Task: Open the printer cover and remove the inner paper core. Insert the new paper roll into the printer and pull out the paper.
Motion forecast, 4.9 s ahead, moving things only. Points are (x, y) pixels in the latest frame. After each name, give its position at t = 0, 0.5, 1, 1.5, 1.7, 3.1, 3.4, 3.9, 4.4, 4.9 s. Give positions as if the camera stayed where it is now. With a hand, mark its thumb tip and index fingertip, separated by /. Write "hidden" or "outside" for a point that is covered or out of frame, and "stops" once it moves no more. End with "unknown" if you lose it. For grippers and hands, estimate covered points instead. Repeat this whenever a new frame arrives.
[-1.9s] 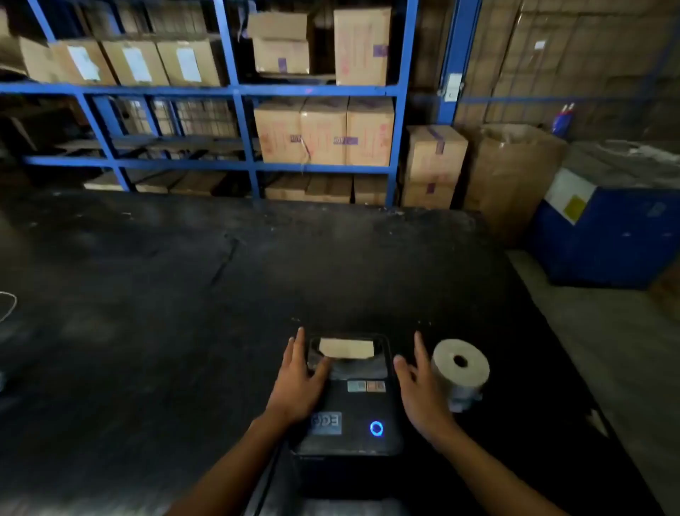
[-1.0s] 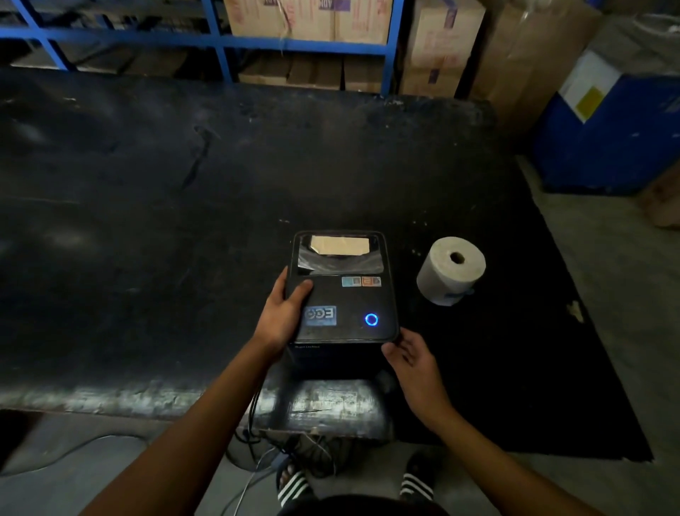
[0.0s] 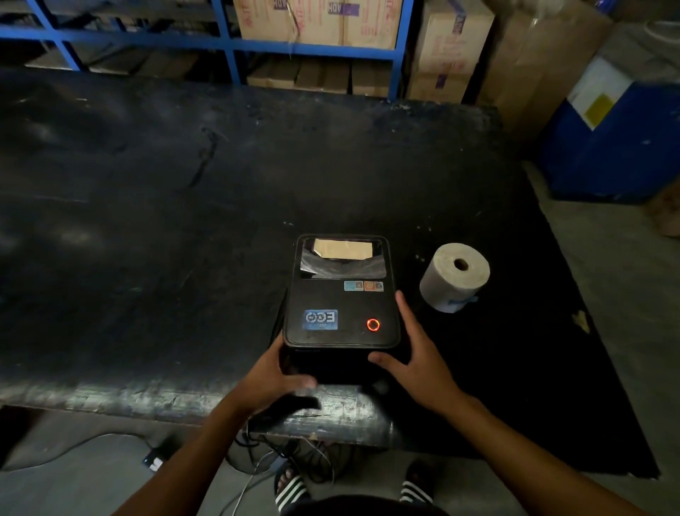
black label printer cover: (343, 293) (338, 241) (344, 192) stops
brown cardboard core: hidden (341, 278) (341, 278) (341, 278) (343, 278) (505, 297) (498, 308) (428, 294) (443, 345) hidden
black plastic spindle: hidden hidden hidden hidden hidden (466, 289) (459, 300) (493, 326) (502, 338) (486, 319)
black spindle guide plate: hidden hidden hidden hidden hidden (532, 317) (525, 328) (521, 350) (532, 349) (513, 348)
left hand: (316, 387)/(308, 339) (316, 374)/(290, 319) (315, 373)/(291, 319) (297, 288)/(297, 264) (309, 282)/(306, 264) (427, 357)/(428, 338) (465, 343)/(449, 324) (423, 284)/(427, 289) (450, 344)/(422, 333) (476, 315)/(475, 313)
right hand: (367, 353)/(399, 291) (384, 228)/(404, 231) (404, 181)/(397, 184) (374, 280)/(374, 272) (373, 279)/(376, 273) (535, 303)/(534, 300) (526, 313)/(525, 311) (522, 338)/(519, 334) (529, 350)/(529, 347) (520, 331)/(500, 328)

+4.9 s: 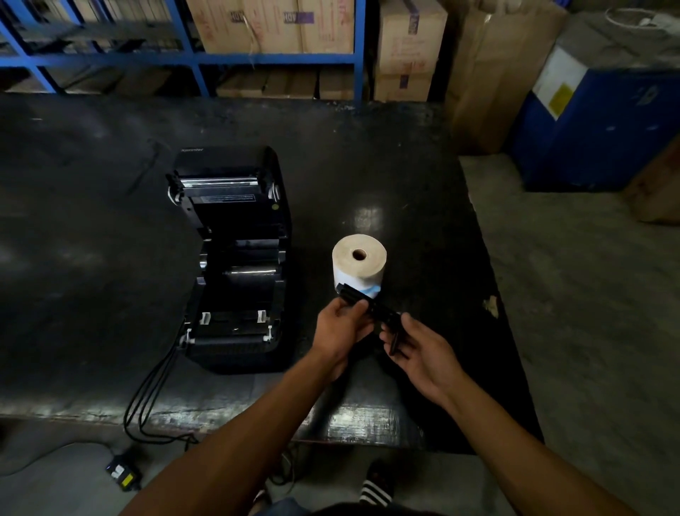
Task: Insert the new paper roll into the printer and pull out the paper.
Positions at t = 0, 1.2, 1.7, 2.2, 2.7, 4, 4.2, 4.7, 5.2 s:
white paper roll: (359, 266) (359, 266) (363, 268) (346, 249) (316, 258) (293, 277) (289, 280) (280, 286) (279, 284)
black plastic spindle: (370, 306) (361, 352) (361, 352) (361, 352) (361, 352) (361, 352) (361, 345) (362, 326) (326, 264)
black spindle guide plate: (397, 334) (418, 336) hidden hidden hidden hidden hidden hidden hidden
blue tape strip: (371, 291) (371, 291) (364, 293) (350, 264) (315, 268) (330, 386) stops
left hand: (364, 303)/(365, 301) (382, 295)/(367, 275) (383, 282)/(365, 231) (339, 241)/(331, 216) (311, 233)/(317, 235) (277, 255)/(284, 261) (272, 260)/(279, 266) (263, 265)/(273, 273) (246, 267)/(273, 273)
right hand: (401, 316)/(389, 315) (410, 335)/(415, 326) (384, 311)/(374, 282) (382, 235)/(365, 228) (337, 233)/(354, 212) (335, 383)/(339, 360) (358, 351)/(365, 333) (364, 340)/(374, 312) (357, 251)/(386, 238)

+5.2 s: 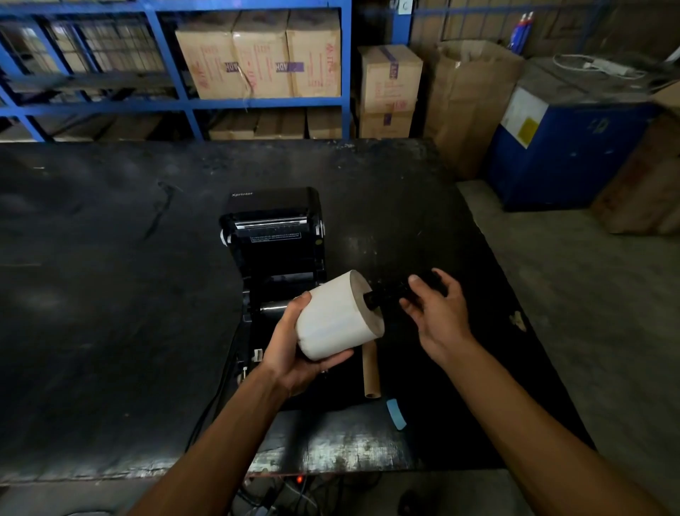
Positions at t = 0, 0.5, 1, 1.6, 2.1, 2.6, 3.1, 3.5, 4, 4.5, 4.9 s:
white paper roll: (339, 315) (329, 313) (330, 316) (338, 315) (337, 316) (330, 317) (333, 316) (339, 313) (340, 315) (365, 305) (415, 299)
black plastic spindle: (395, 293) (375, 301) (370, 307) (377, 305) (374, 305) (367, 305) (369, 304) hidden hidden hidden (391, 285)
black spindle guide plate: hidden hidden hidden (457, 375) (413, 319) (391, 299) (373, 307) (375, 302) (372, 301) hidden hidden
left hand: (316, 301)/(328, 305) (310, 300)/(316, 302) (312, 302)/(317, 305) (324, 301)/(325, 304) (320, 302)/(325, 304) (312, 303)/(318, 307) (319, 301)/(323, 306) (326, 297)/(328, 303) (326, 299)/(331, 305) (357, 285)/(348, 275) (365, 267)/(378, 269)
right hand: (411, 278)/(433, 265) (391, 291)/(393, 284) (408, 298)/(406, 286) (446, 393)/(451, 367) (415, 314)/(403, 305) (396, 305)/(397, 291) (372, 313)/(373, 298) (378, 308)/(377, 292) (375, 313)/(373, 292) (413, 290)/(391, 293) (451, 298)/(435, 294)

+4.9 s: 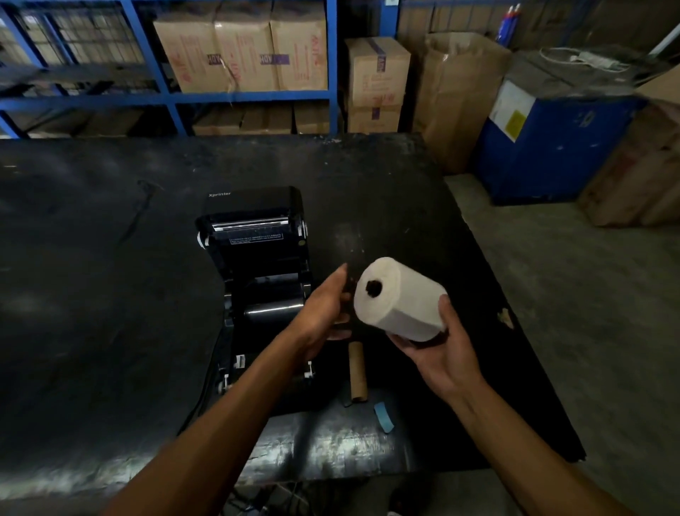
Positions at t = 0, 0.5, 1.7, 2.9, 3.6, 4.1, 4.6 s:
white paper roll: (401, 300) (425, 299) (441, 324) (399, 307) (396, 299) (384, 294) (377, 291)
black plastic spindle: (374, 287) (403, 286) (415, 314) (366, 303) hidden hidden hidden
black spindle guide plate: hidden hidden hidden (360, 305) (361, 292) (346, 289) (340, 287)
left hand: (348, 269)/(362, 269) (344, 357)/(343, 353) (351, 331)/(347, 323) (353, 291)/(362, 287) (358, 296)/(356, 271) (345, 291)/(340, 271) (335, 287)/(335, 272)
right hand: (436, 298)/(421, 294) (462, 300)/(442, 299) (481, 323)/(457, 319) (430, 301)/(411, 298) (424, 296)/(415, 290) (412, 290)/(406, 283) (405, 287)/(400, 280)

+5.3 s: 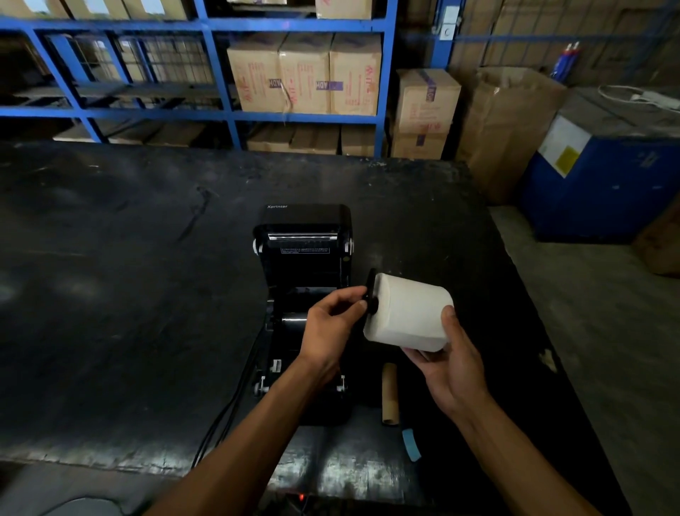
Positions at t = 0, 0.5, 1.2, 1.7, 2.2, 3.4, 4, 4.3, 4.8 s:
white paper roll: (409, 312) (406, 314) (390, 308) (342, 304) (307, 309) (309, 322) stops
black spindle guide plate: (371, 295) (370, 304) (351, 300) hidden hidden hidden hidden hidden hidden
left hand: (363, 303)/(367, 290) (365, 313)/(367, 295) (371, 307)/(356, 291) (322, 318)/(310, 287) (285, 329)/(272, 298) (290, 334)/(279, 320) (287, 339)/(281, 343) (285, 340)/(282, 340) (287, 346)/(283, 346)
right hand: (442, 312)/(433, 306) (436, 311)/(426, 308) (413, 307)/(416, 290) (363, 312)/(371, 286) (325, 328)/(337, 303) (327, 334)/(339, 327) (323, 340)/(323, 342) (326, 341)/(326, 341) (330, 346)/(331, 348)

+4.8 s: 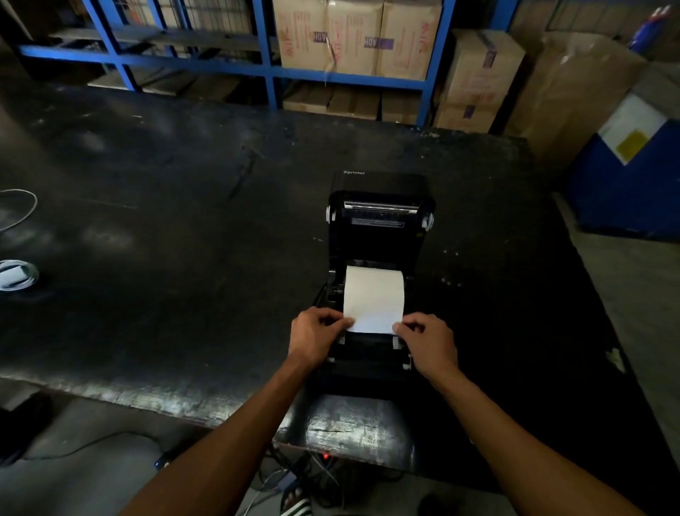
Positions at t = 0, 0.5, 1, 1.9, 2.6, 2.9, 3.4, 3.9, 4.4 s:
white paper roll: (374, 299) (374, 301) (373, 301) (374, 304) (373, 304) (373, 305) (373, 310) (372, 313) (371, 318)
left hand: (352, 319)/(347, 319) (352, 319)/(339, 334) (352, 319)/(338, 333) (353, 325)/(339, 328) (350, 327)/(338, 325) (351, 331)/(345, 323) (363, 372)/(355, 355) (352, 365)/(352, 365) (349, 390)/(353, 393)
right hand: (396, 324)/(396, 326) (394, 325)/(393, 333) (396, 325)/(392, 334) (393, 326)/(396, 329) (382, 344)/(384, 344) (385, 341)/(385, 346) (389, 355)/(389, 362) (381, 372)/(385, 372) (384, 406)/(374, 404)

